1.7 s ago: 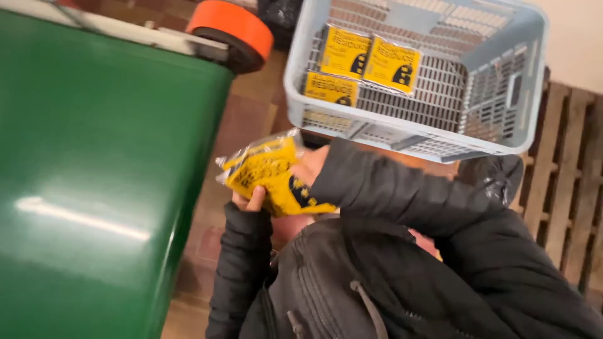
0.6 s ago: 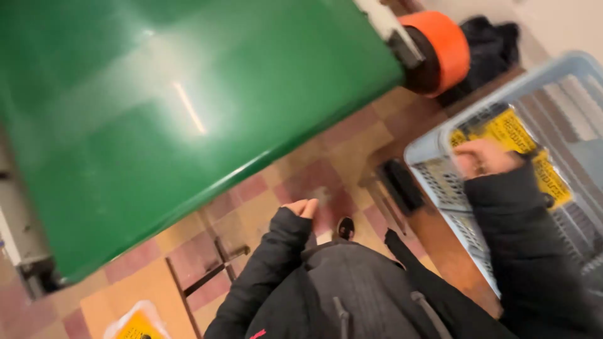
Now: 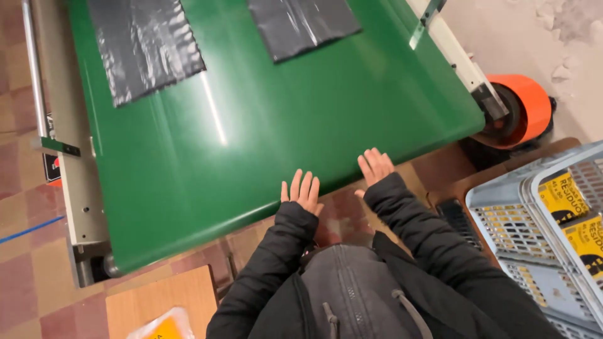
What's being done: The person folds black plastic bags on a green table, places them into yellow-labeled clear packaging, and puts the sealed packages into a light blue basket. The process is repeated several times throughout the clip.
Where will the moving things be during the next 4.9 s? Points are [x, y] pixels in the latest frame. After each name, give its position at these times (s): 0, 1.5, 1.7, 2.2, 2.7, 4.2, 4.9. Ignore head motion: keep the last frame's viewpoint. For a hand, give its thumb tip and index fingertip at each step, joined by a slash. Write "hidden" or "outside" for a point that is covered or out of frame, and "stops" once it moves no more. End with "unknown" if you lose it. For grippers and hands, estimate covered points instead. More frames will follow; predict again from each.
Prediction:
black plastic bag: [303, 23] [327, 76] [322, 69] [309, 66] [336, 88] [269, 51] [269, 51]
black plastic bag: [146, 45] [146, 45] [146, 45] [146, 45] [146, 45] [84, 125] [108, 86]
left hand: [321, 203]/[316, 179] [299, 90]/[293, 86] [272, 81]/[293, 75] [289, 132]/[276, 109] [301, 90]/[309, 108] [156, 177]/[154, 173] [132, 107]/[121, 104]
right hand: [356, 193]/[360, 158] [340, 49]/[340, 35] [343, 42]/[341, 33] [357, 95]/[351, 87] [342, 129]/[335, 131] [249, 136]/[249, 131] [192, 70]/[192, 54]

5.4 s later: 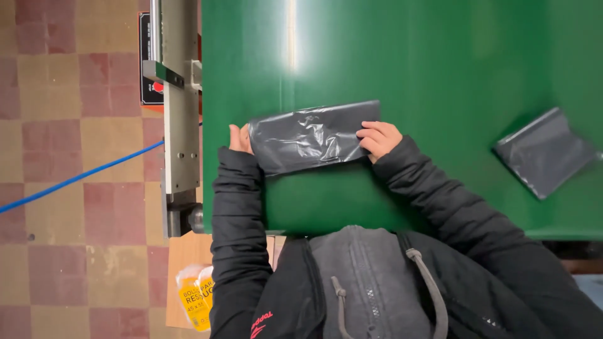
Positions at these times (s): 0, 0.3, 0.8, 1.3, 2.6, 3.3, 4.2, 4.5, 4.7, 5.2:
black plastic bag: [315, 137] [317, 137] [342, 155] [343, 160] [370, 163] [396, 207] [359, 214] [349, 211] [348, 213] [350, 237]
yellow-labeled clear package: [197, 297] [197, 297] [197, 297] [197, 297] [208, 256] [330, 147] [334, 163] [325, 166] [321, 170] [328, 214]
left hand: [228, 125]/[262, 117] [282, 174]/[274, 155] [314, 137]/[323, 158] [320, 156]/[303, 154] [203, 250]/[203, 249] [347, 170]/[341, 167] [357, 188]/[358, 182] [308, 207]/[300, 201] [309, 205]/[308, 202] [321, 240]/[318, 239]
right hand: [368, 146]/[363, 143] [362, 155]/[355, 142] [354, 189]/[344, 178] [374, 163]/[377, 159] [388, 156]/[381, 145] [417, 203]/[412, 180] [365, 194]/[368, 181] [371, 173]/[368, 172] [367, 174]/[366, 180] [383, 223]/[387, 226]

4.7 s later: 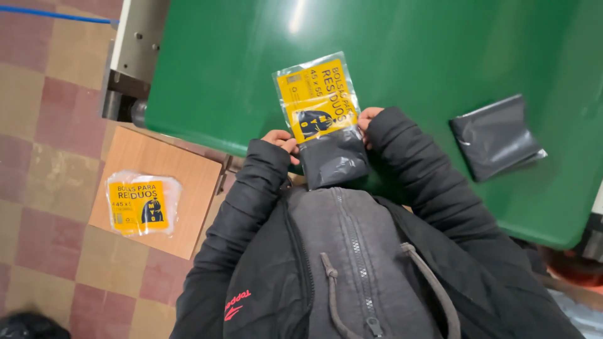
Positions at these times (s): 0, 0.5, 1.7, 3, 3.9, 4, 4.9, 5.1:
black plastic bag: [497, 137] [497, 137] [497, 137] [425, 133] [374, 170] [378, 168] [343, 174] [345, 170]
black plastic bag: [333, 156] [333, 179] hidden hidden hidden hidden hidden hidden
yellow-labeled clear package: [317, 98] [324, 145] [220, 115] stops
yellow-labeled clear package: [139, 205] [139, 205] [132, 181] [307, 113] [332, 100] [332, 103] [327, 108] [321, 110]
left hand: [293, 140]/[293, 139] [300, 180]/[296, 179] [153, 177]/[152, 175] [416, 137]/[438, 108] [330, 133]/[327, 128] [332, 131]/[329, 128] [354, 145]/[357, 141] [323, 153]/[323, 143]
right hand: [359, 119]/[357, 125] [365, 172]/[368, 177] [422, 107]/[421, 106] [430, 143]/[446, 120] [398, 171]/[397, 163] [398, 172]/[399, 164] [349, 159]/[353, 141] [360, 144]/[362, 140]

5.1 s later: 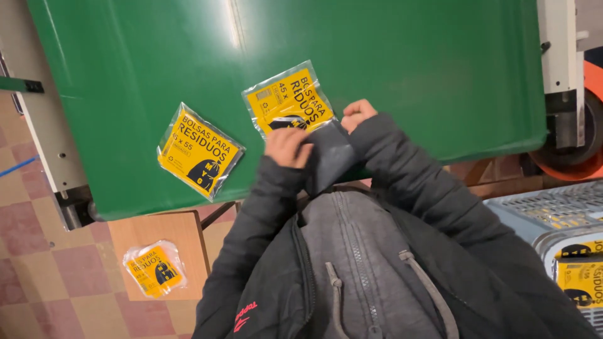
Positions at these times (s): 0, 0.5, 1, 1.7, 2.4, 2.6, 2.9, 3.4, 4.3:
black plastic bag: [328, 153] [310, 163] [319, 176] [216, 143] hidden hidden hidden hidden hidden
yellow-labeled clear package: [201, 152] [201, 152] [201, 152] [201, 152] [234, 107] [241, 97] [239, 93] [267, 81] [303, 106]
yellow-labeled clear package: [289, 104] [284, 114] [300, 143] [202, 126] [199, 85] [214, 80] [213, 78] [203, 61] [296, 118]
left hand: [306, 145]/[301, 135] [271, 154]/[273, 155] [288, 182]/[285, 184] [195, 169]/[198, 183] [229, 128]/[209, 108] [236, 127]/[232, 116] [239, 123]/[236, 127] [221, 108]/[210, 99] [296, 122]/[304, 107]
right hand: [343, 119]/[345, 113] [330, 120]/[332, 127] [357, 150]/[360, 159] [265, 91]/[273, 105] [283, 86]/[288, 84] [288, 89]/[295, 86] [290, 82]/[296, 80] [253, 43]/[249, 31] [315, 134]/[338, 123]

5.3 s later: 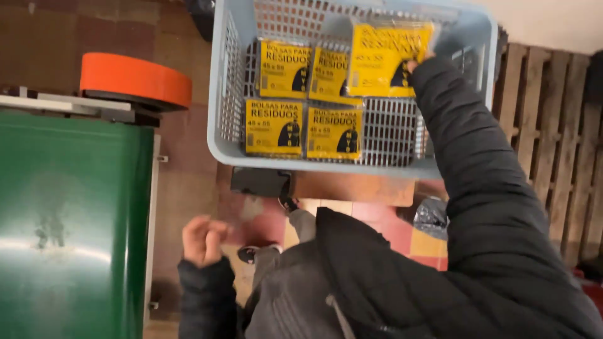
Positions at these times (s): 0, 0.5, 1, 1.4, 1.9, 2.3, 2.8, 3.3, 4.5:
yellow-labeled clear package: [388, 64] [358, 67] hidden hidden hidden hidden hidden hidden hidden
yellow-labeled clear package: [390, 57] [386, 115] stops
left hand: [215, 230]/[206, 218] [216, 252]/[222, 262] [231, 273]/[238, 284] [215, 334]/[215, 336] [230, 290]/[208, 287] [229, 261]/[197, 257] [229, 255]/[191, 250] [140, 296]/[145, 289] [95, 303]/[105, 275]
right hand: [406, 50]/[407, 39] [362, 15]/[366, 7] [230, 208]/[225, 209] [227, 243]/[194, 232] [235, 224]/[192, 210] [232, 220]/[188, 209] [233, 203]/[188, 186] [146, 183]/[142, 181] [115, 201]/[106, 208]

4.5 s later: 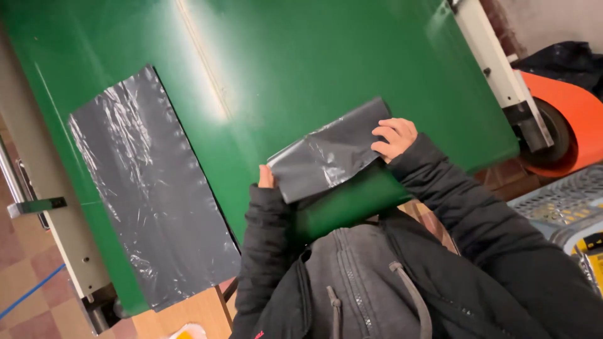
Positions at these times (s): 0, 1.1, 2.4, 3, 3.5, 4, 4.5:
black plastic bag: [330, 151] [358, 169] stops
black plastic bag: [155, 188] [155, 188] [167, 216] [205, 208] [197, 196] [202, 198] [239, 195]
left hand: [264, 169]/[279, 159] [345, 186]/[338, 183] [187, 297]/[185, 292] [142, 212]/[138, 213] [168, 199]/[157, 199] [153, 221]/[155, 208] [246, 235]/[245, 229]
right hand: [380, 148]/[375, 146] [369, 188]/[361, 179] [250, 263]/[246, 258] [198, 162]/[199, 152] [198, 155]/[196, 143] [243, 191]/[232, 191] [258, 238]/[238, 231]

